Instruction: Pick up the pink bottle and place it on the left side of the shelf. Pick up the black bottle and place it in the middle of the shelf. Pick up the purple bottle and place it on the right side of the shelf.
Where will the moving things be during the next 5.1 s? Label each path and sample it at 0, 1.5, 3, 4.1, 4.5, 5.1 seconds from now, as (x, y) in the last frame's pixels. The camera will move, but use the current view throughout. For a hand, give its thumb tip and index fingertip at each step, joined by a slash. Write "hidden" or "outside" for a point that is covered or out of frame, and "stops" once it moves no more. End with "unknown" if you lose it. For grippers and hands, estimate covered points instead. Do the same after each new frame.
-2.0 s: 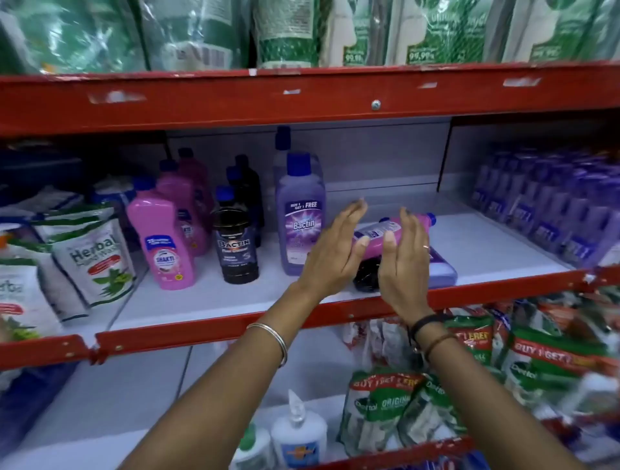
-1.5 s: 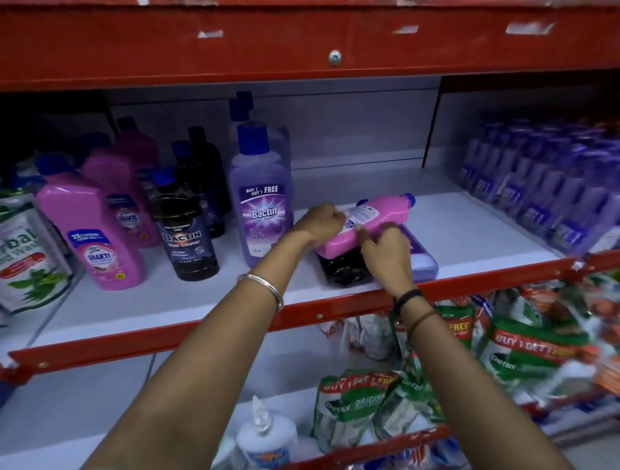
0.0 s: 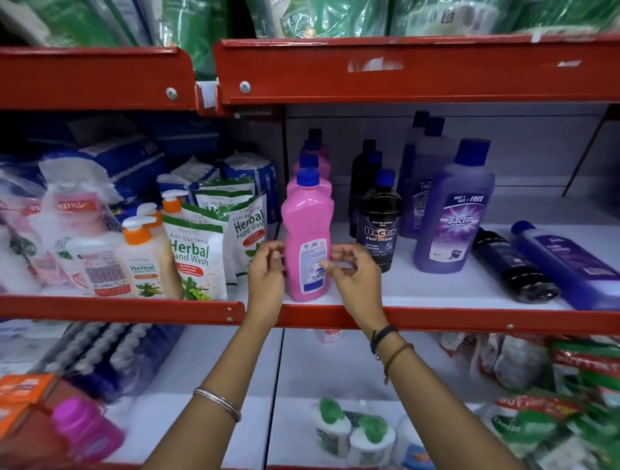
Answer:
black Bactin bottle with blue cap: (512, 265) (512, 265) (382, 243) stops
left hand: (279, 250)/(290, 245) (491, 265)/(481, 255) (366, 269)/(367, 241) (369, 271)/(356, 254) (479, 283)/(467, 257) (591, 269)/(551, 254)
right hand: (323, 260)/(331, 249) (539, 256)/(530, 247) (394, 264)/(402, 243) (402, 258)/(396, 251) (490, 263)/(490, 254) (595, 253)/(593, 277)

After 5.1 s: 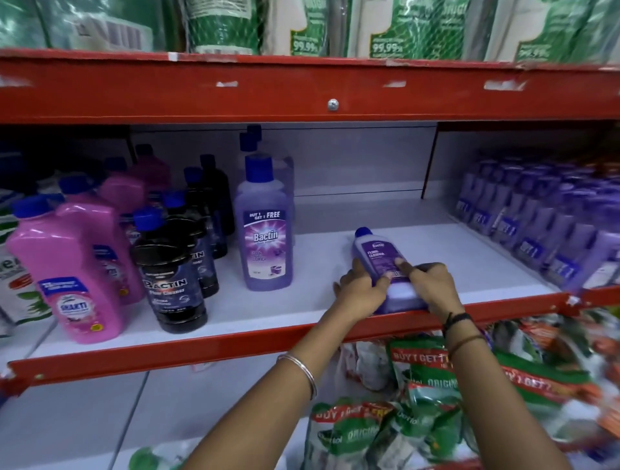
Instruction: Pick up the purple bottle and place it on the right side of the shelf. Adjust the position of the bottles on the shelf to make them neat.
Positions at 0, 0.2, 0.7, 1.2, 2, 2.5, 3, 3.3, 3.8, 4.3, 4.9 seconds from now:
pink Shakti bottle with blue cap: (66, 274) (66, 274) (66, 274) (66, 274) (66, 274) (66, 274) (66, 274) (66, 274) (66, 274) (66, 274) (43, 286)
black Bactin bottle with blue cap: (168, 273) (168, 273) (168, 273) (168, 273) (168, 273) (168, 273) (168, 273) (168, 273) (164, 281) stops
purple Bactin bottle with blue cap: (387, 268) (382, 263) (346, 234) (268, 252) (263, 252) (261, 252) (265, 260) stops
left hand: (389, 274)/(368, 261) (386, 273)/(368, 251) (325, 263)/(310, 227) (244, 282)/(234, 260) (253, 285)/(232, 260) (210, 278)/(226, 241) (211, 304)/(223, 265) (111, 298)/(111, 265) (101, 299)/(122, 262) outside/(1, 279) outside/(12, 270)
right hand: (397, 257)/(401, 279) (394, 256)/(392, 268) (342, 266)/(355, 243) (279, 283)/(299, 256) (284, 271)/(279, 265) (323, 257)/(294, 260) (320, 283)/(297, 274) (228, 324)/(220, 293) (191, 288)/(196, 277) (108, 354)/(127, 310) (46, 302)/(72, 312)

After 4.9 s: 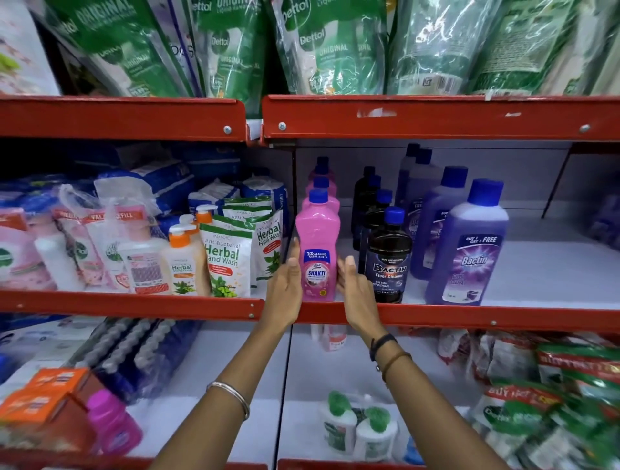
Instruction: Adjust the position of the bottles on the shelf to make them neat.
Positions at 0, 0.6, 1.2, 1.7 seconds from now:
left hand: (299, 256)/(304, 234) (297, 275)/(296, 250) (358, 295)/(346, 264) (375, 275)/(364, 255)
right hand: (345, 255)/(323, 271) (338, 273)/(320, 280) (431, 281)/(420, 261) (419, 274)/(399, 265)

